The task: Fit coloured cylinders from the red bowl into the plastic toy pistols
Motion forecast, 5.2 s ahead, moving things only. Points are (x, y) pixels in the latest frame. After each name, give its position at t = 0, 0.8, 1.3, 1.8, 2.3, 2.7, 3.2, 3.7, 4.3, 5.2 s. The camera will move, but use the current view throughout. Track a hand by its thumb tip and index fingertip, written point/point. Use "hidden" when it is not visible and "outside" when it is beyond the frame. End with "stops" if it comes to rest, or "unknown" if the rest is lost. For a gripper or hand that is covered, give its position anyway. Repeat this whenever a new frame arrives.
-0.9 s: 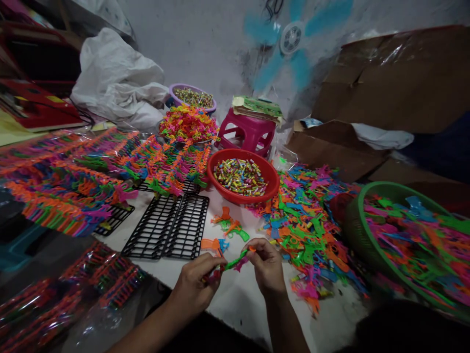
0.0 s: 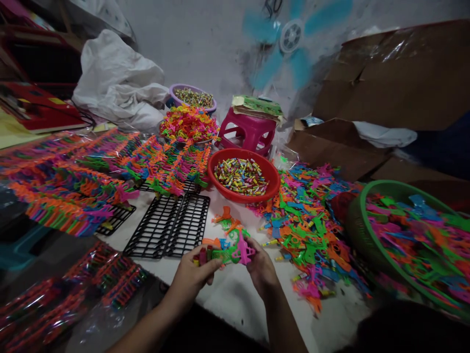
green toy pistol with pink trigger: (232, 254) (237, 250) (239, 251) (267, 240) hidden hidden hidden hidden hidden hidden
green toy pistol with orange trigger: (235, 227) (235, 227) (235, 227) (235, 227) (237, 226) (245, 236) (235, 242) (237, 245) hidden hidden
orange toy pistol with blue trigger: (213, 243) (213, 243) (213, 243) (213, 243) (213, 243) (213, 243) (213, 243) (213, 243) (214, 244) (251, 244)
handful of coloured cylinders: (201, 257) (211, 260) (212, 260) (220, 262) (214, 258) (211, 258) (212, 258) (215, 262) (192, 266) (208, 268)
left hand: (223, 259)/(220, 257) (233, 259)/(228, 257) (232, 262)/(226, 262) (238, 263)/(235, 254) (227, 255)/(226, 253) (222, 246)/(224, 247) (224, 248)/(227, 249) (231, 256)/(234, 256) (208, 247)/(207, 240) (225, 261)/(222, 247)
right hand: (256, 254)/(240, 242) (236, 251)/(236, 262) (237, 253)/(237, 267) (275, 238)/(271, 248) (240, 233)/(239, 226) (247, 240)/(243, 246) (235, 252)/(230, 251) (238, 252)/(232, 251) (218, 250)/(221, 255) (249, 239)/(243, 242)

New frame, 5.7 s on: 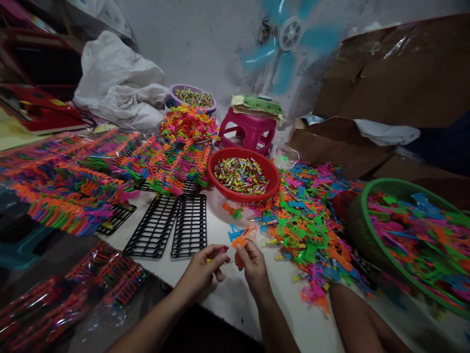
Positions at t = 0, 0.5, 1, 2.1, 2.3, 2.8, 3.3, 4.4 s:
orange toy pistol with green trigger: (232, 210) (232, 210) (232, 210) (233, 265) (236, 262) (232, 266) (240, 270) (244, 270)
handful of coloured cylinders: (214, 256) (222, 252) (232, 256) (221, 254) (222, 261) (221, 260) (227, 274) (238, 286)
left hand: (229, 252)/(229, 249) (227, 248)/(232, 263) (236, 256)/(239, 262) (226, 257)/(230, 248) (227, 264)/(232, 255) (236, 265)/(238, 252) (236, 282)/(247, 273) (236, 291)/(250, 285)
right hand: (238, 243)/(238, 254) (238, 248)/(236, 257) (249, 242)/(247, 251) (238, 254)/(246, 240) (241, 245)/(247, 238) (244, 253)/(245, 240) (249, 264)/(246, 252) (247, 266)/(245, 263)

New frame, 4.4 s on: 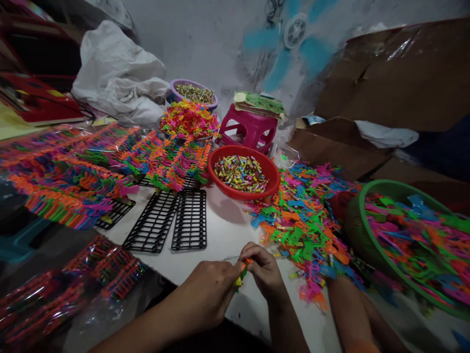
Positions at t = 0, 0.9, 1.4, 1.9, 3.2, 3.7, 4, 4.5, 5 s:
orange toy pistol with green trigger: (245, 265) (246, 263) (258, 248) (245, 251) hidden hidden hidden hidden hidden
handful of coloured cylinders: (238, 281) (219, 257) (223, 256) (225, 254) hidden hidden hidden hidden hidden
left hand: (236, 285)/(249, 280) (235, 263)/(233, 259) (232, 248)/(236, 257) (233, 253)/(232, 251) (229, 260)/(232, 246) (230, 252)/(232, 242) (230, 251)/(232, 242) (230, 250)/(232, 242) (216, 245)/(213, 227)
right hand: (247, 262)/(244, 259) (251, 245)/(250, 253) (255, 243)/(251, 244) (243, 244)/(244, 253) (376, 217)/(383, 218) unknown

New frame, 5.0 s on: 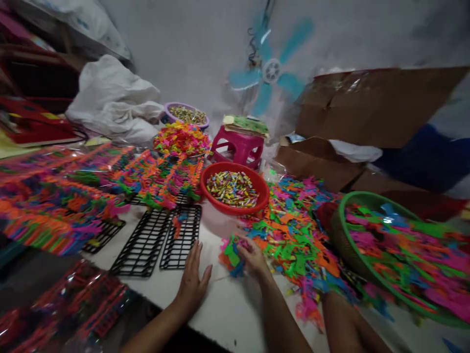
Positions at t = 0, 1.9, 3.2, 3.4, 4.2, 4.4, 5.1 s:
blue toy pistol with pink trigger: (238, 263) (219, 250) (219, 250) (219, 250) (222, 263) (222, 261) (233, 262)
green toy pistol with pink trigger: (230, 253) (207, 254) stops
handful of coloured cylinders: hidden hidden (192, 270) (194, 267) (206, 258) (201, 253) (208, 268)
left hand: (209, 264)/(206, 244) (216, 253)/(212, 239) (209, 271)/(208, 268) (205, 263)/(204, 265) (220, 259)/(218, 256) (216, 256)/(214, 255) (218, 268)/(222, 270)
right hand: (240, 245)/(240, 234) (229, 188)/(229, 186) (230, 250)/(232, 244) (229, 254)/(232, 245) (238, 258)/(241, 253) (243, 262)/(234, 252) (229, 257)/(225, 260)

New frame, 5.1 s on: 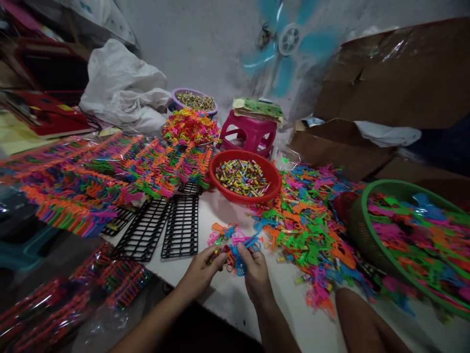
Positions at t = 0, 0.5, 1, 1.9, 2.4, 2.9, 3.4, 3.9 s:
orange toy pistol with blue trigger: (230, 265) (230, 265) (230, 265) (236, 250) (240, 251) (238, 255) (243, 254) (249, 250)
handful of coloured cylinders: (217, 254) (219, 256) (224, 260) (212, 250) (208, 263) (202, 279) (224, 255) (236, 265)
left hand: (227, 255)/(231, 256) (229, 259)/(233, 250) (234, 261)/(237, 257) (224, 247)/(225, 245) (225, 244)/(230, 251) (218, 245)/(219, 245) (226, 254)/(231, 251) (236, 273)/(242, 272)
right hand: (238, 244)/(234, 248) (237, 247)/(232, 251) (246, 241)/(244, 250) (245, 244)/(251, 251) (239, 246)/(234, 248) (233, 253)/(231, 262) (239, 251)/(239, 265) (252, 246)/(250, 259)

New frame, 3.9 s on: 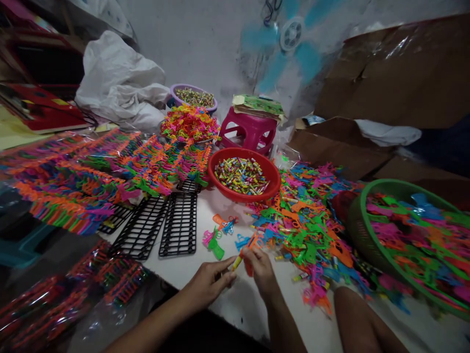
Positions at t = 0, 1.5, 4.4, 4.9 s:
green toy pistol with pink trigger: (214, 243) (248, 245) hidden hidden
handful of coloured cylinders: (235, 264) (221, 246) hidden hidden
left hand: (235, 272)/(241, 271) (219, 241)/(219, 239) unknown
right hand: (251, 245)/(250, 258) (241, 248)/(243, 263) (262, 237)/(265, 251) (292, 198)/(295, 197)

